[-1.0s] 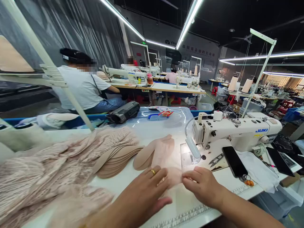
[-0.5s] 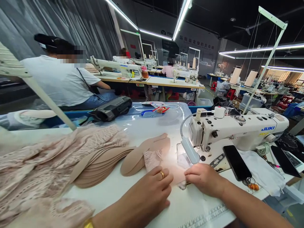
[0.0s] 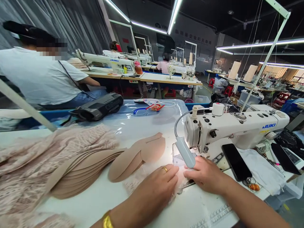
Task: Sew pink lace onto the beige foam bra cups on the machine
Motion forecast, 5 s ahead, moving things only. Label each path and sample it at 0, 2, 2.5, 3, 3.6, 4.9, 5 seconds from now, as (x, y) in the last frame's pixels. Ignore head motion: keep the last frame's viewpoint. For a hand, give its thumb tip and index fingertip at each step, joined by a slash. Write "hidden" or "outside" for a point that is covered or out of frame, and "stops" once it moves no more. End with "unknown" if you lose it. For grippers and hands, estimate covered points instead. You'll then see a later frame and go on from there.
pink lace-covered foam bra cup: (159, 179) (175, 171) (174, 170) (160, 213) (167, 222) (193, 206) (195, 202)
left hand: (167, 185)/(172, 191) (182, 167)/(184, 172) unknown
right hand: (194, 173)/(187, 179) (199, 169)/(197, 174) (193, 170)/(191, 172) outside/(178, 193) outside/(186, 194) (197, 187)/(191, 192) (195, 177)/(193, 187)

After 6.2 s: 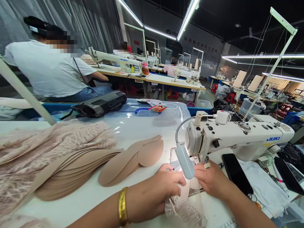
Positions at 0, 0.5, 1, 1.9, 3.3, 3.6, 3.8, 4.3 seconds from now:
pink lace-covered foam bra cup: (183, 198) (183, 193) (182, 193) (186, 179) (186, 179) (186, 178) stops
left hand: (174, 200)/(169, 210) (170, 188)/(169, 196) (177, 182)/(175, 193) (184, 180)/(191, 181) (177, 182)/(180, 189) (178, 181)/(183, 186) (180, 181)/(184, 184) (179, 178)/(182, 185)

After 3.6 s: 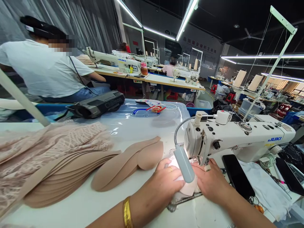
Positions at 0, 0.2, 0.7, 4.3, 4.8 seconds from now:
pink lace-covered foam bra cup: (185, 181) (186, 180) (185, 178) (170, 148) (170, 148)
left hand: (178, 184)/(182, 188) (180, 184)/(183, 187) (179, 181)/(182, 187) outside outside/(105, 214)
right hand: (201, 177)/(191, 174) (202, 177)/(192, 175) (205, 170)/(197, 171) outside (166, 198)/(170, 206)

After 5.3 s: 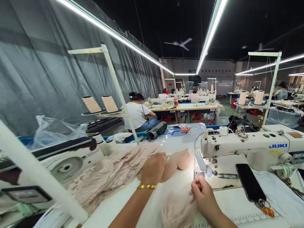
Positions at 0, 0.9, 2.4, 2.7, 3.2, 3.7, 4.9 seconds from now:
pink lace piece: (180, 208) (188, 184) (191, 179) (194, 179) (195, 177) (195, 177) (182, 190)
beige foam bra cup: (166, 168) (189, 185) hidden hidden hidden hidden (190, 189)
left hand: (167, 156)/(167, 156) (184, 181)/(182, 185) (197, 181)/(198, 189) (200, 180)/(201, 186) (200, 174)/(205, 178) (201, 178)/(207, 180) unknown
right hand: (191, 180)/(193, 188) (197, 185)/(192, 182) (212, 183)/(208, 185) (213, 183)/(211, 186) (215, 183)/(212, 184) (215, 183)/(213, 186) (198, 190)/(200, 178)

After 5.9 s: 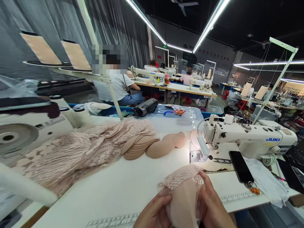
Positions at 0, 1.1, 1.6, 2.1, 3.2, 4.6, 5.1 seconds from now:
pink lace piece: (183, 190) (187, 192) (189, 184) (202, 185) (207, 182) (200, 169) (198, 163)
beige foam bra cup: (184, 201) (191, 195) (191, 186) (198, 185) (203, 177) (199, 167) (197, 163)
right hand: (202, 183)/(199, 170) (199, 199)/(205, 177) (199, 200)/(205, 176) (201, 166)/(200, 172) (210, 164)/(204, 166) (212, 165)/(208, 168) (214, 158)/(207, 157)

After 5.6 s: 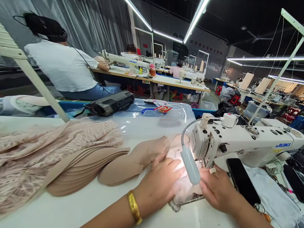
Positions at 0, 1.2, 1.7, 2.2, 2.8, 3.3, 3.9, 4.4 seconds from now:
pink lace piece: (184, 181) (186, 186) (183, 188) (186, 181) (186, 179) stops
beige foam bra cup: (184, 184) (185, 191) (182, 194) (186, 185) (187, 183) stops
left hand: (179, 183)/(184, 175) (180, 194)/(183, 203) unknown
right hand: (202, 182)/(197, 179) (204, 179)/(205, 193) (198, 181)/(194, 187) (199, 175)/(194, 177) (202, 173)/(198, 173) (206, 169)/(202, 171) (205, 171)/(200, 171) (205, 172)/(200, 172)

